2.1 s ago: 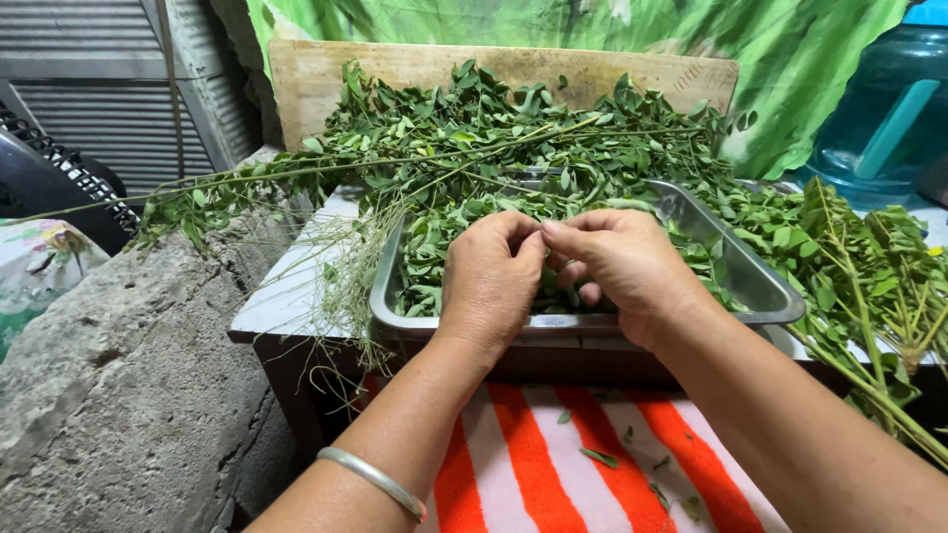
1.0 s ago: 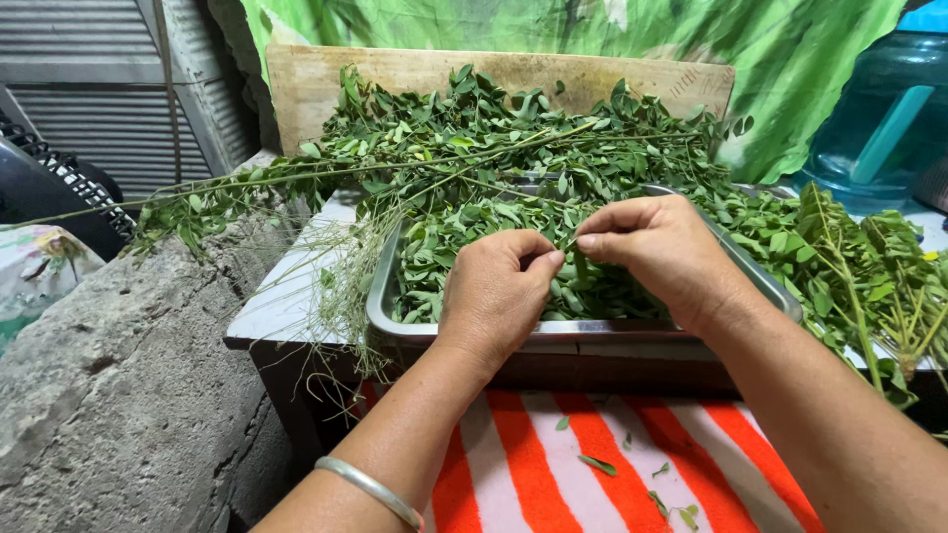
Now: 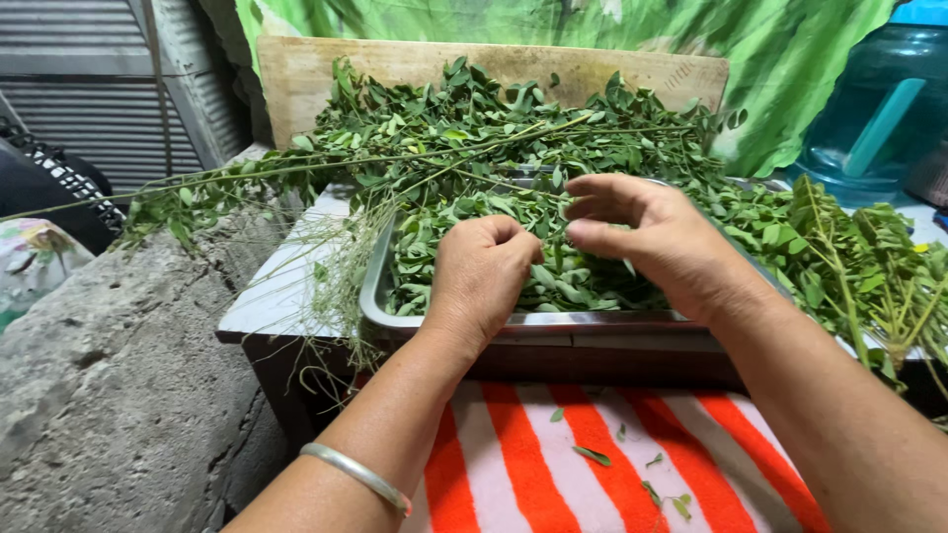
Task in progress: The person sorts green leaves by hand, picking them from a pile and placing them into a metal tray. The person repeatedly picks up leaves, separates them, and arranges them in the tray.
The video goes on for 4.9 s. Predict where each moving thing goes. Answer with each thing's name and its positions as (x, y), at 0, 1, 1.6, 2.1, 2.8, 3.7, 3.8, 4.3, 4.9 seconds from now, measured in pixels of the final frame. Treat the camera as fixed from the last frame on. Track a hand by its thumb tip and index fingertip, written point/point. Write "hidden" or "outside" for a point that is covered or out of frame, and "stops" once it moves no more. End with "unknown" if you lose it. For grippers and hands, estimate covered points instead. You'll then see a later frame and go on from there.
small leafy sprig: (554, 241) (591, 230) (585, 225) (587, 223) (552, 239) (565, 234) (565, 235) (561, 237) (571, 216)
left hand: (533, 244)/(537, 255) (526, 243)/(533, 254) (561, 245)/(547, 223) (537, 244)/(535, 250) (523, 239)/(531, 248) (522, 241)/(530, 249) (520, 238)/(528, 247) (523, 242)/(533, 250) (529, 222)/(529, 223)
right hand: (579, 229)/(567, 193) (594, 251)/(597, 236) (596, 233)/(598, 234) (628, 195)/(623, 201) (619, 179)/(593, 179) (600, 222)/(607, 213) (606, 225)/(614, 213) (591, 229)/(593, 216) (623, 203)/(624, 203)

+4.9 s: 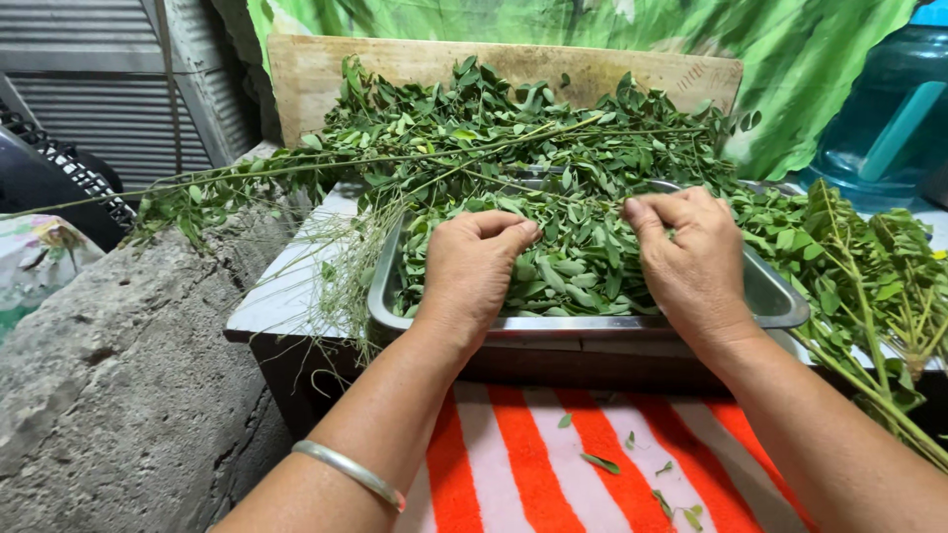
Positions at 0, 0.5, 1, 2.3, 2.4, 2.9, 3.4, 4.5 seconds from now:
small leafy sprig: (578, 222) (376, 218) hidden hidden hidden hidden hidden hidden
left hand: (535, 228)/(535, 229) (368, 216)/(351, 218) (527, 239)/(516, 235) (543, 226)/(539, 233) (525, 223)/(524, 227) (562, 244)/(546, 238) (560, 243)/(548, 243) (536, 227)/(532, 233)
right hand: (630, 209)/(631, 209) (637, 237)/(628, 215) (740, 219)/(738, 208) (591, 249)/(583, 208) (603, 238)/(597, 199) (587, 247)/(585, 212) (596, 239)/(592, 204) (602, 215)/(600, 238)

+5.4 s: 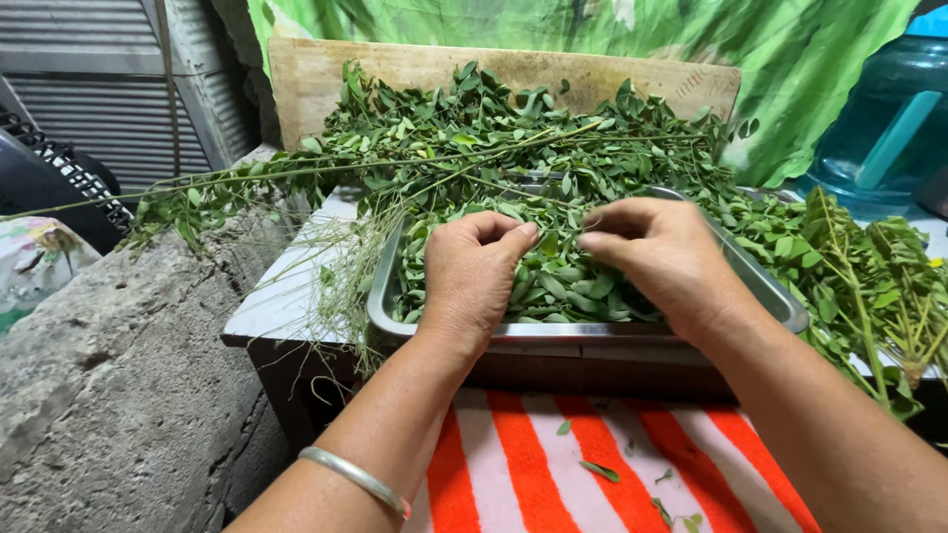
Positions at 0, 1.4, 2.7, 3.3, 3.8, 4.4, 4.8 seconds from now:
small leafy sprig: (560, 231) (361, 230) hidden hidden hidden hidden hidden
small leafy sprig: hidden hidden (654, 202) (647, 225) (563, 217) (616, 226) (590, 230)
left hand: (535, 230)/(532, 237) (359, 245)/(350, 230) (516, 223)/(510, 190) (540, 224)/(535, 226) (544, 222)/(548, 225) (490, 211)/(497, 220) (573, 235)/(555, 204)
right hand: (587, 245)/(583, 230) (709, 275)/(694, 249) (660, 196)/(653, 170) (651, 215)/(647, 190) (574, 245)/(578, 227) (628, 217)/(627, 208) (606, 221)/(600, 217)

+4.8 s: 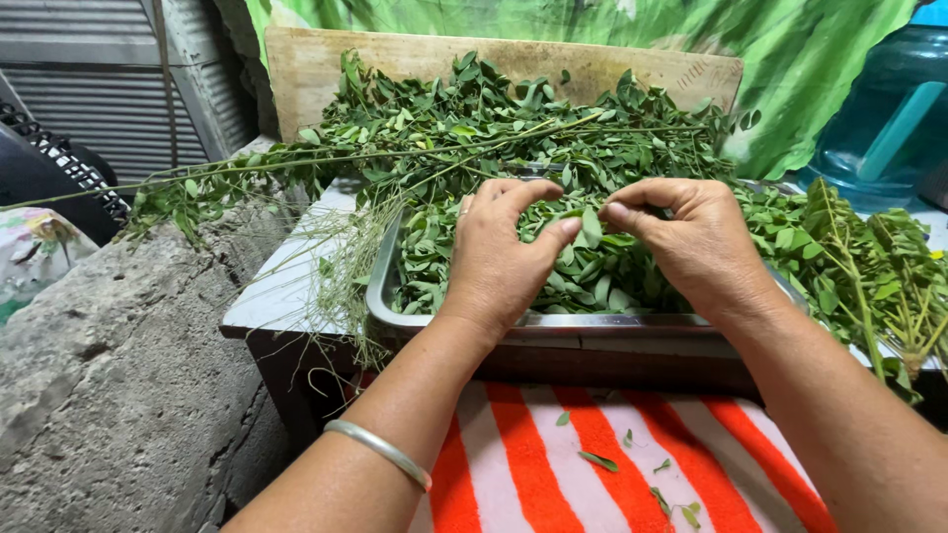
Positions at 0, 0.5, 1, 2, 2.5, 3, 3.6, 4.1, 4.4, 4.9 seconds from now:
small leafy sprig: (591, 222) (623, 209) (618, 217) (649, 202) (631, 202) (592, 216) (574, 215) (566, 217) (583, 219) (586, 222)
left hand: (574, 226)/(556, 196) (540, 213)/(528, 191) (544, 225)/(527, 233) (551, 216)/(545, 219) (569, 233)/(558, 238) (564, 229)/(558, 236) (549, 222)/(555, 233) (546, 222)/(551, 233) (548, 221)/(552, 234) (556, 226)/(559, 236)
right hand: (607, 214)/(601, 209) (638, 197)/(632, 192) (636, 200)/(630, 195) (662, 191)/(659, 185) (646, 187)/(644, 180) (621, 197)/(609, 192) (598, 223)/(594, 203) (589, 231)/(587, 217) (613, 217)/(619, 199) (613, 216)/(612, 197)

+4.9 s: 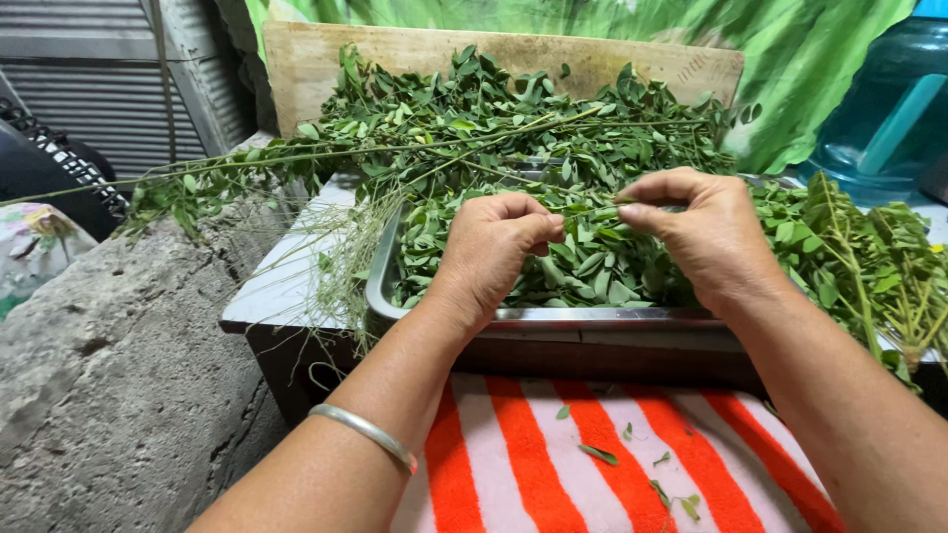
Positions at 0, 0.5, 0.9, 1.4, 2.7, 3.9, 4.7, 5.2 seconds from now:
small leafy sprig: hidden hidden hidden hidden (597, 224) (622, 225) (614, 218) (599, 218)
left hand: (557, 221)/(560, 230) (561, 224)/(565, 233) (563, 221)/(567, 231) (452, 185)/(456, 193) (572, 222)/(565, 233) (566, 224)/(561, 237) stops
right hand: (614, 211)/(612, 192) (614, 221)/(609, 203) (622, 210)/(626, 199) (739, 218)/(723, 215) (619, 218)/(615, 209) (689, 203)/(693, 193) (663, 214)/(656, 203) (655, 240)/(628, 213)

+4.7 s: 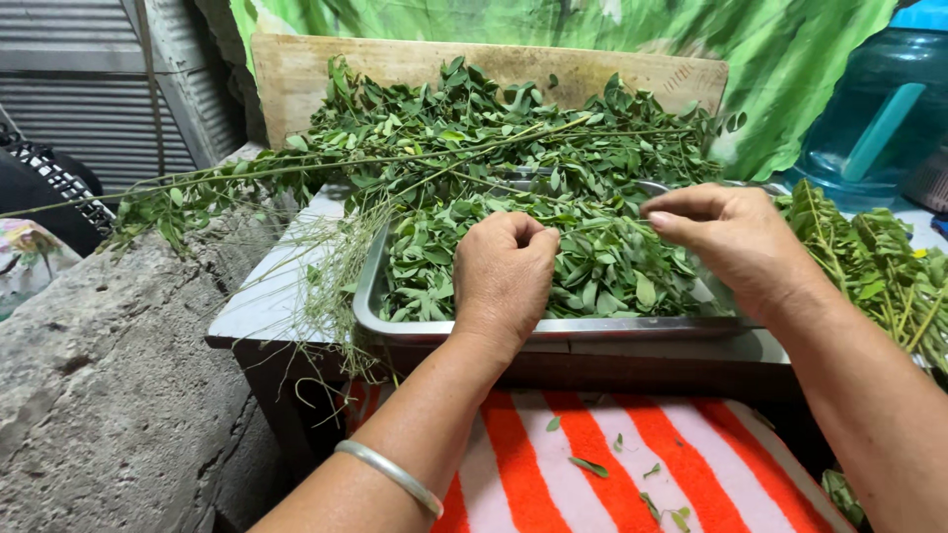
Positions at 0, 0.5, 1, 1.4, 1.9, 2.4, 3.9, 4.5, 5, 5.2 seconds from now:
small leafy sprig: (601, 227) (587, 226) (599, 223) (595, 230) (592, 231) (592, 230) (594, 226) (387, 194) (372, 207) (364, 207)
handful of green leaves: hidden hidden hidden hidden hidden hidden hidden (672, 279) (591, 202) (613, 241)
left hand: (551, 233)/(544, 246) (557, 231)/(547, 247) (556, 228)/(548, 242) (557, 230)/(549, 244) (559, 230)/(550, 243) (561, 231)/(553, 245) (564, 227)/(560, 239) (371, 188)/(378, 183) (358, 206)/(359, 203) (344, 207)/(347, 202)
right hand: (650, 222)/(643, 211) (642, 248)/(615, 222) (637, 227)/(635, 217) (628, 230)/(635, 224) (617, 238)/(618, 225) (615, 237)/(620, 223) (623, 224)/(628, 219) (665, 271)/(680, 282) (636, 174)/(618, 141) (659, 157)/(634, 120)

